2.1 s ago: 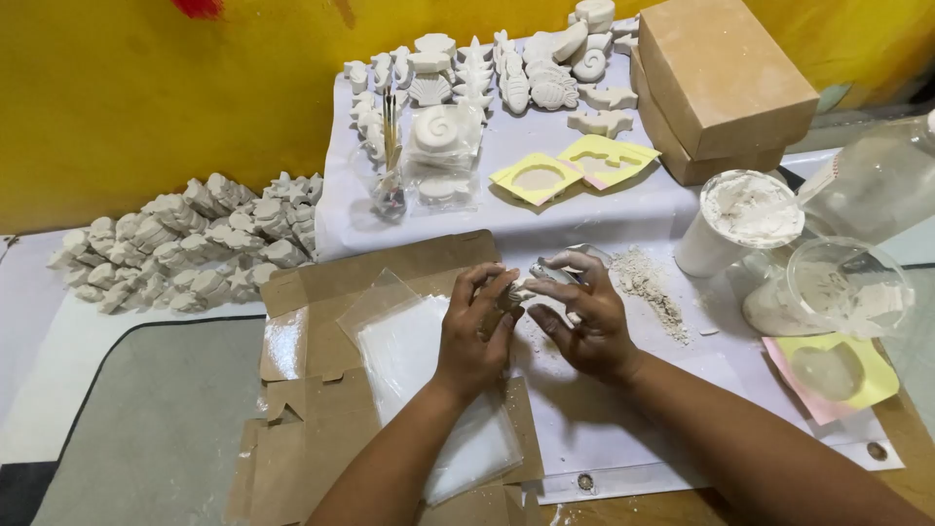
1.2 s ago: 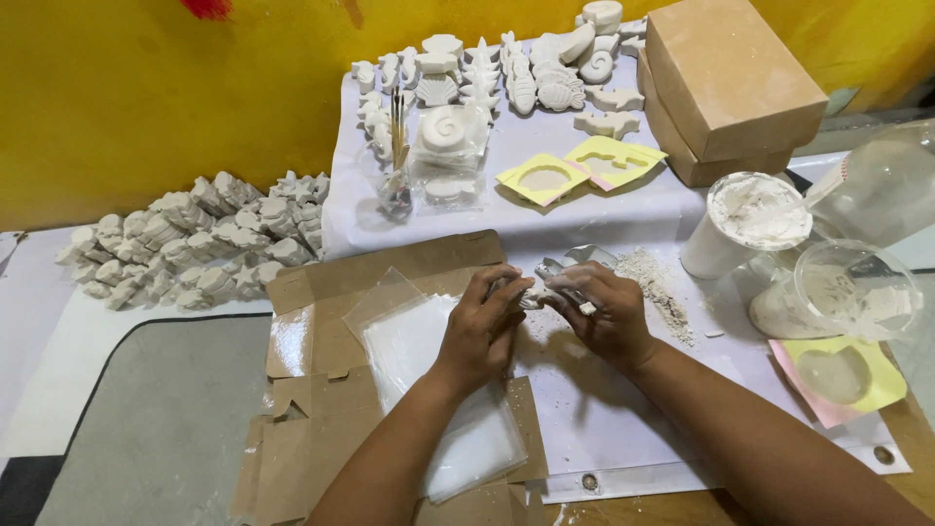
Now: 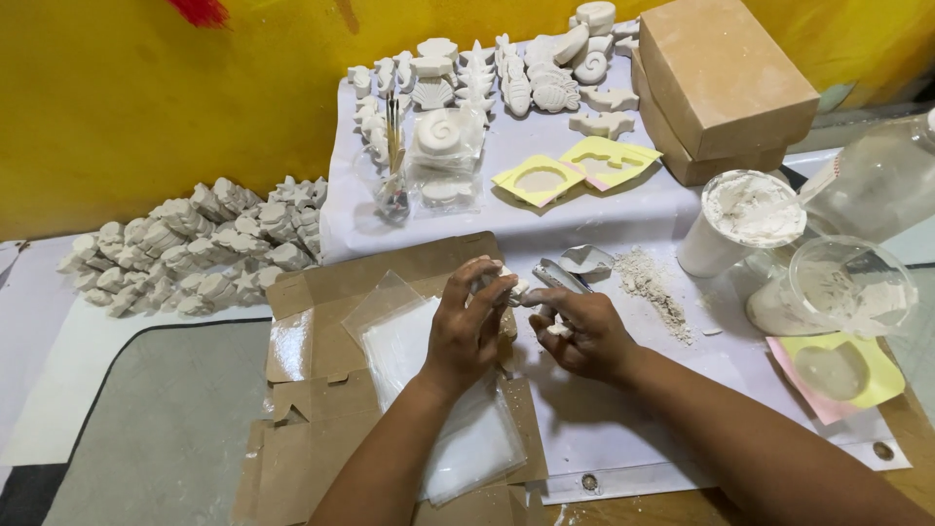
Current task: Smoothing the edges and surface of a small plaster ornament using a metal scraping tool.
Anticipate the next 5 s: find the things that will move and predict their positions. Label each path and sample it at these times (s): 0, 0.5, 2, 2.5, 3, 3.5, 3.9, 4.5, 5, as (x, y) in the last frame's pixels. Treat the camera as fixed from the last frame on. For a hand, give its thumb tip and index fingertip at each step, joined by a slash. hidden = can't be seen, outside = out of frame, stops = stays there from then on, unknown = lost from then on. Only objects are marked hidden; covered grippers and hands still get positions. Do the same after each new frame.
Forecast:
small white plaster fish ornament: (505, 286) (502, 285) (497, 282) (497, 281) (490, 276) (484, 301) stops
thin flat scraping tool: (545, 316) (537, 289) (530, 302) (531, 296) (543, 279) (550, 279) (552, 287) (562, 286) (555, 283)
left hand: (504, 302)/(517, 278) (500, 301)/(506, 269) (494, 293)/(505, 274) (494, 295)/(507, 274) (487, 292)/(485, 262) (463, 273)/(499, 274) (459, 270)/(494, 286) (463, 273)/(487, 259) (458, 275)/(467, 267)
right hand: (534, 319)/(523, 301) (541, 288)/(535, 292) (533, 296)/(535, 302) (535, 295)/(538, 300) (546, 286)/(543, 283) (548, 279)/(564, 319) (542, 286)/(546, 292) (542, 285)/(573, 312) (547, 281)/(565, 311)

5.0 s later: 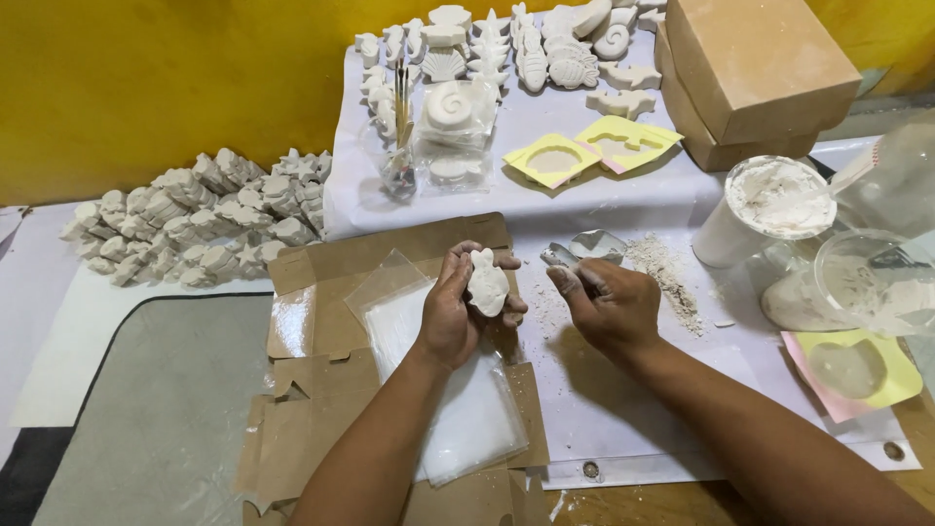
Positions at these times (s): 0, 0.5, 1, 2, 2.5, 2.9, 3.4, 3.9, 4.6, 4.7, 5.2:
left hand: (465, 257)/(476, 249) (461, 253)/(499, 240) (464, 249)/(510, 248) (459, 262)/(498, 239) (447, 251)/(500, 245) (450, 257)/(497, 245) (455, 258)/(499, 244) (455, 260)/(497, 242) (458, 262)/(499, 240) (458, 264)/(498, 239) (452, 270)/(494, 229)
right hand: (559, 266)/(575, 298) (560, 264)/(557, 262) (564, 264)/(578, 289) (558, 269)/(555, 278) (561, 272)/(557, 250) (551, 272)/(556, 270) (565, 273)/(553, 246) (575, 254)/(584, 290) (564, 274)/(573, 283) (558, 267)/(581, 294) (580, 269)/(581, 269)

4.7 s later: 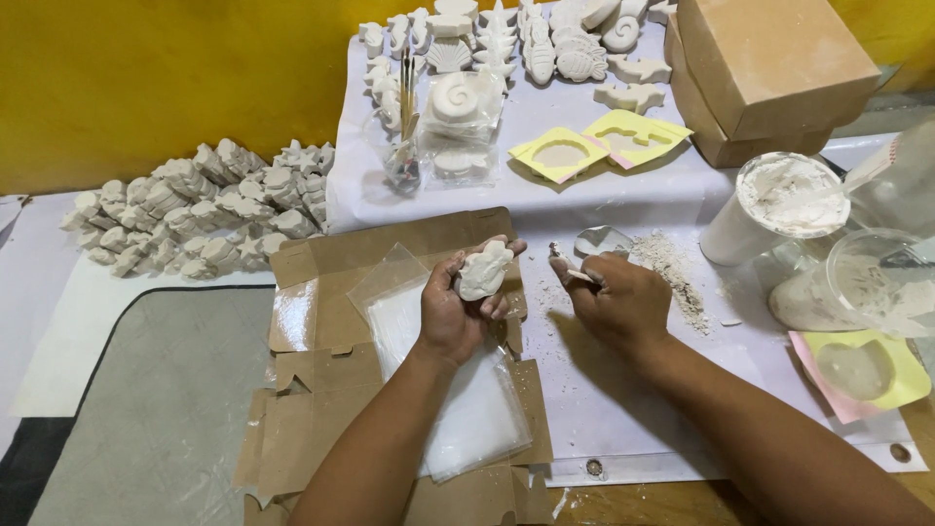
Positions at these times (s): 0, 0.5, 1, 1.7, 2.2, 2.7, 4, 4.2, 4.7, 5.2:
small white plaster fish ornament: (484, 272) (484, 268) (486, 275) (490, 267) (487, 270) (484, 278) (493, 273) (494, 280) (499, 281) (501, 285)
thin flat scraping tool: (579, 275) (578, 263) (558, 270) (561, 291) (567, 288) (567, 290) (535, 270) (531, 276) (536, 269) (527, 281)
right hand: (564, 263)/(587, 291) (586, 266)/(587, 266) (551, 272)/(557, 268) (546, 284)/(567, 299) (550, 279)/(568, 298) (549, 280)/(568, 296) (543, 291)/(528, 291) (545, 281)/(535, 311) (540, 292)/(549, 280) (532, 305)/(546, 309)

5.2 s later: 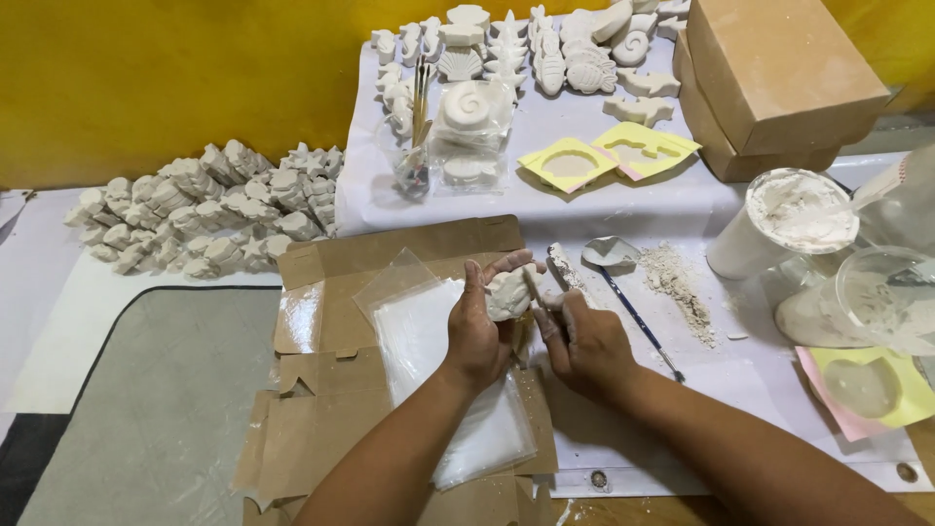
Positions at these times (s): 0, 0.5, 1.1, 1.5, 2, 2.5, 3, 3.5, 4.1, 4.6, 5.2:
thin flat scraping tool: (536, 291) (530, 299) (519, 310) (531, 294) (525, 300) (522, 303) (526, 293) (507, 324) (529, 293) (519, 300) (542, 281)
right hand: (541, 314)/(554, 318) (538, 321)/(552, 324) (531, 338)/(534, 337) (545, 330)/(548, 320) (532, 341)/(530, 341) (535, 337)/(534, 336) (543, 334)/(543, 335) (529, 354)/(527, 364) (541, 332)/(543, 335) (536, 334)/(532, 338) (548, 305)/(552, 306)

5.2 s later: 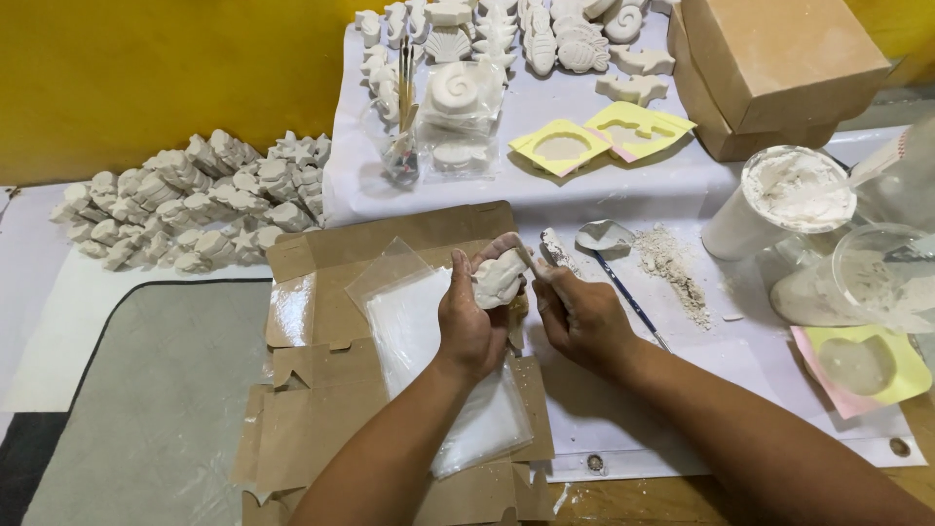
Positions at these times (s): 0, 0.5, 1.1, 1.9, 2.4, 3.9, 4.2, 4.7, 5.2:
thin flat scraping tool: (533, 266) (531, 262) (531, 270) (530, 267) (508, 293) (521, 276) (520, 274) (502, 283) (506, 277)
left hand: (454, 254)/(512, 237) (458, 255)/(515, 242) (457, 256)/(513, 244) (455, 255)/(514, 239) (457, 255)/(516, 238) (452, 258)/(506, 234) (446, 254)/(503, 228) (448, 253)/(496, 230) (444, 250)/(493, 227)
right hand: (540, 289)/(544, 290) (545, 289)/(546, 291) (540, 295)/(536, 295) (540, 293)/(538, 291) (523, 321)/(516, 325) (538, 308)/(532, 305) (537, 303)/(531, 285) (518, 305)/(510, 288) (525, 296)/(526, 278)

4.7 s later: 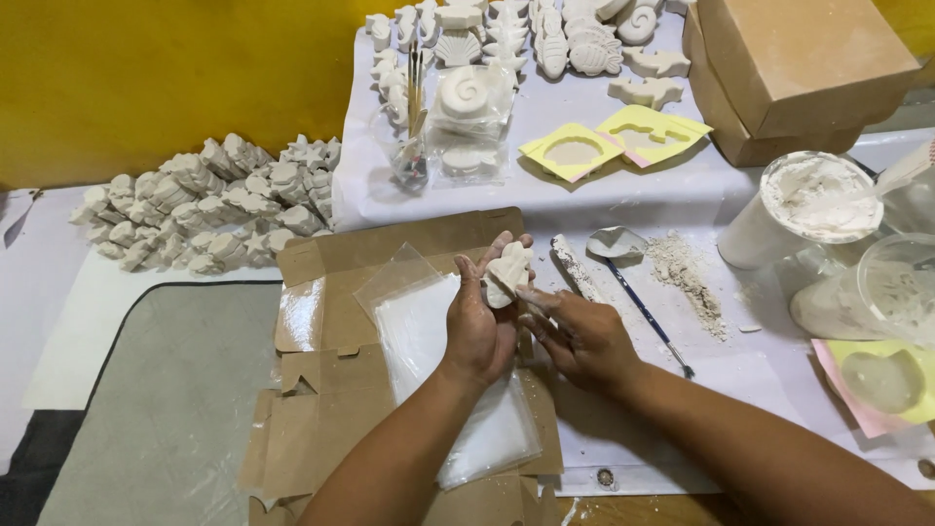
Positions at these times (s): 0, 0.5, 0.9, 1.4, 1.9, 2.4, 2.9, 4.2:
thin flat scraping tool: (510, 291) (515, 284) (509, 297) (529, 273) (519, 296) (514, 302) (524, 283) (509, 312)
right hand: (527, 313)/(519, 296) (533, 304)/(535, 286) (530, 313)/(539, 306) (545, 296)/(554, 298) (529, 318)/(533, 324) (527, 329)/(527, 334) (536, 306)/(539, 311) (523, 338)/(527, 345)

